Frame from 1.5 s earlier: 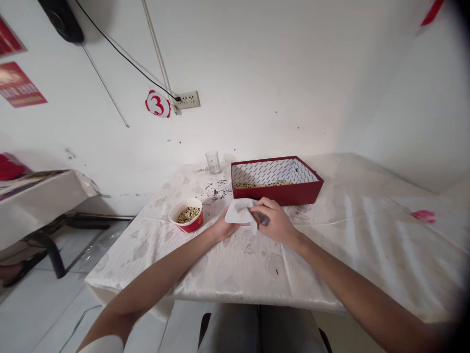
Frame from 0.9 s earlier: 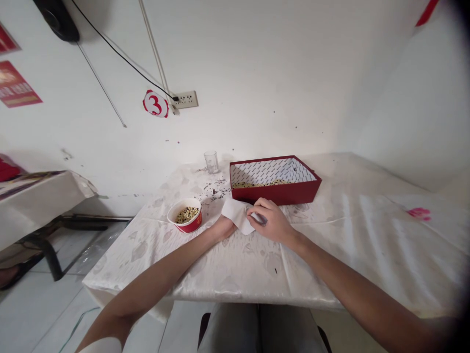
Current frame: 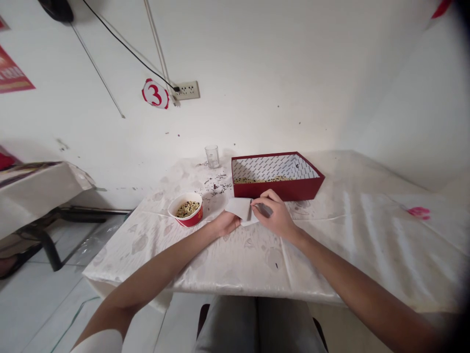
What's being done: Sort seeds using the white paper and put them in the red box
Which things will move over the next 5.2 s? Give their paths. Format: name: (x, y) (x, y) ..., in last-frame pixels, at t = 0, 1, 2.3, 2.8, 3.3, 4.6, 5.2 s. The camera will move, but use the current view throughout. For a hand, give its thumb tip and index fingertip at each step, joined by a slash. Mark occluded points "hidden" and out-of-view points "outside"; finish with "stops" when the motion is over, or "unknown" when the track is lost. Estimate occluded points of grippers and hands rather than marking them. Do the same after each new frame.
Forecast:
left hand: (249, 207)/(250, 199) (246, 210)/(250, 209) (242, 200)/(244, 198) unknown
right hand: (256, 206)/(252, 205) (255, 212)/(251, 208) (256, 173)/(257, 172) (265, 195)/(264, 195) (261, 186)/(263, 185) (259, 205)/(257, 205) (259, 205)/(256, 203)

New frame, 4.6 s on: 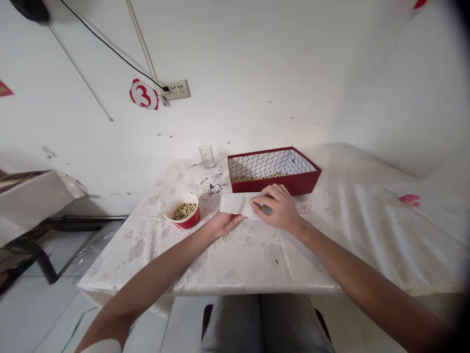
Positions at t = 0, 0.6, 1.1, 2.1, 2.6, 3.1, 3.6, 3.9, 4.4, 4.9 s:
white paper tissue: (241, 204) (243, 204) (241, 205) (242, 208) stops
left hand: (243, 203)/(242, 192) (245, 207)/(241, 195) (248, 210)/(246, 196) (247, 207)/(246, 197) (244, 209)/(246, 206) (245, 208)/(248, 204) (242, 206)/(244, 205) (246, 208)/(247, 203) (241, 201)/(244, 196) (246, 206)/(247, 204)

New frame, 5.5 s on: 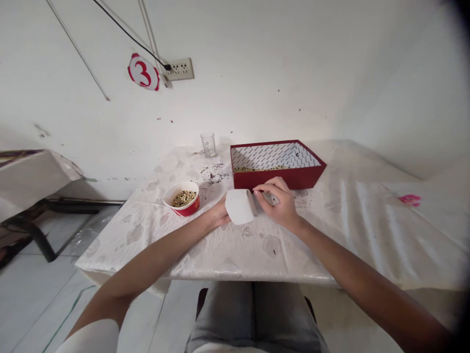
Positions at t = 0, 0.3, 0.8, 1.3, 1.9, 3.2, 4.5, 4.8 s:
white paper tissue: (242, 205) (243, 202) (243, 201) (243, 202) (243, 200) (243, 190) (242, 197) (241, 196)

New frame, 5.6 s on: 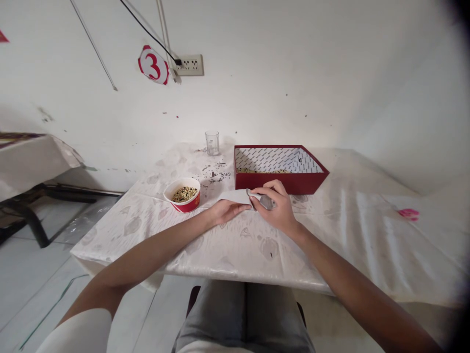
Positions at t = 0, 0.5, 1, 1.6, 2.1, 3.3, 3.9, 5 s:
left hand: (245, 201)/(250, 188) (248, 200)/(251, 188) (246, 197)/(248, 195) (247, 198)/(250, 193) (247, 200)/(251, 190) (247, 201)/(250, 197) stops

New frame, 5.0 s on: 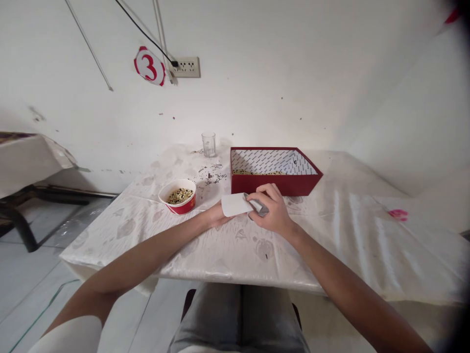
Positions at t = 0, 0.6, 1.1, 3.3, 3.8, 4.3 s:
white paper tissue: (238, 204) (237, 208) (239, 204) (247, 206) (243, 199) (242, 197)
left hand: (245, 205)/(248, 200) (246, 205)/(248, 205) (247, 204)/(249, 200) (245, 203)/(246, 195) (244, 198)/(244, 191) (244, 205)/(243, 195)
right hand: (253, 206)/(248, 200) (250, 211)/(244, 203) (251, 206)/(249, 200) (268, 183)/(269, 180) (252, 181)/(248, 181) (252, 206)/(250, 203)

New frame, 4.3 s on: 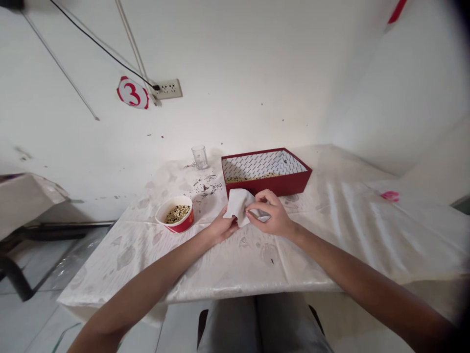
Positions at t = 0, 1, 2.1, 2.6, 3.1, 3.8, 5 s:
left hand: (243, 213)/(240, 203) (237, 215)/(234, 221) (248, 214)/(245, 212) (243, 213)/(242, 215) (246, 216)/(246, 208) (242, 217)/(243, 220) (244, 218)/(246, 212)

